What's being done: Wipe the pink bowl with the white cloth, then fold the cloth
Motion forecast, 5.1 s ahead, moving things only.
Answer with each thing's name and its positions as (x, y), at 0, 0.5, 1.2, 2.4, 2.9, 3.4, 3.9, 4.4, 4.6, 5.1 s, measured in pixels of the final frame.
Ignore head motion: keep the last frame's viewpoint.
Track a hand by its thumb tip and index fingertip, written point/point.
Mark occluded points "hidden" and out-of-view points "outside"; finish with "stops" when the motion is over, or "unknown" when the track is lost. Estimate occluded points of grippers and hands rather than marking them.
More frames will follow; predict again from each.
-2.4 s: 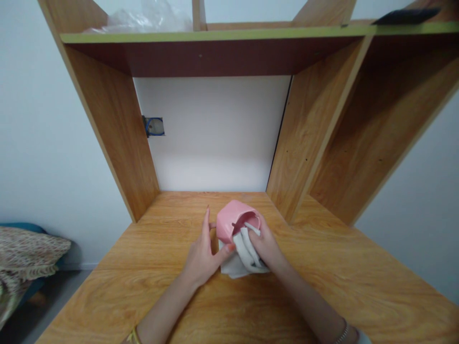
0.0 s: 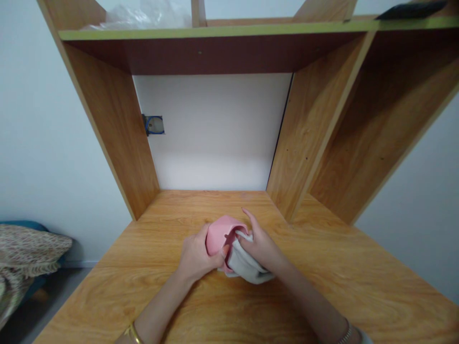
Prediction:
pink bowl: (223, 238) (230, 223) (227, 237) (206, 223) (222, 220) (235, 224) (274, 216) (274, 218) (271, 218) (275, 215)
white cloth: (246, 262) (240, 256) (250, 261) (233, 269) (233, 269) (233, 269) (233, 269) (234, 270) (233, 270) (231, 267)
left hand: (226, 246)/(218, 232) (231, 242)/(210, 213) (231, 248)/(221, 225) (196, 218)/(197, 236) (214, 224)/(212, 220) (227, 236)/(222, 224) (227, 242)/(229, 242) (227, 252)/(227, 251) (225, 252)/(223, 253) (224, 240)/(219, 246)
right hand: (239, 237)/(242, 211) (244, 229)/(252, 208) (241, 234)/(250, 206) (242, 230)/(242, 240) (234, 230)/(236, 215) (250, 226)/(243, 222) (288, 218)/(287, 206) (289, 216)/(284, 209) (281, 212)/(282, 205) (232, 240)/(226, 242)

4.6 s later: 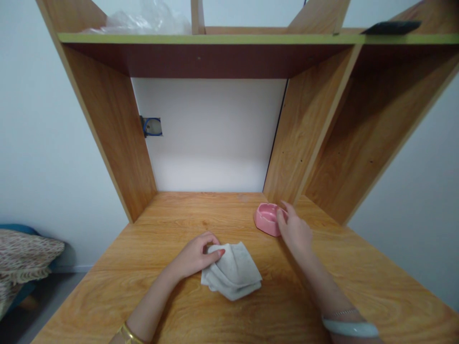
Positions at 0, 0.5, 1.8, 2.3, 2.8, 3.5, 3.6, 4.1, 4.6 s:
white cloth: (231, 270) (230, 267) (228, 253) (211, 250) (218, 245) (224, 240) (223, 239) (213, 238) (213, 236)
left hand: (223, 252)/(221, 254) (222, 241)/(217, 246) (199, 251)/(202, 247) (181, 234)/(178, 231) (226, 260)/(218, 247) (182, 226)/(183, 224) (179, 221)/(179, 219) (176, 213)/(178, 208) (175, 218)/(180, 211)
right hand: (277, 213)/(279, 206) (230, 241)/(224, 243) (254, 224)/(256, 208) (254, 235)/(239, 220) (249, 231)/(244, 230) (259, 217)/(257, 216) (259, 217)/(256, 215) (255, 220)/(251, 218) (253, 223)/(246, 217)

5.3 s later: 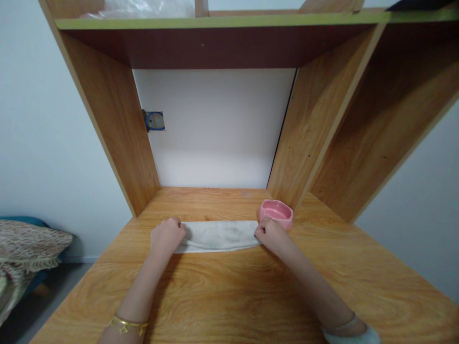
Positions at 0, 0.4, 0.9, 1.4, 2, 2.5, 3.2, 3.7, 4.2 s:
left hand: (179, 225)/(179, 233) (193, 230)/(195, 237) (208, 248)/(221, 250) (213, 251)/(229, 245) (193, 226)/(199, 229) (185, 222)/(193, 226) (195, 219)/(191, 230) (196, 229)/(193, 238) (199, 229)/(197, 239)
right hand: (261, 230)/(258, 237) (263, 228)/(264, 231) (257, 231)/(260, 233) (262, 215)/(270, 214) (244, 213)/(250, 207) (198, 229)/(200, 219) (231, 225)/(226, 218) (237, 236)/(237, 226) unknown

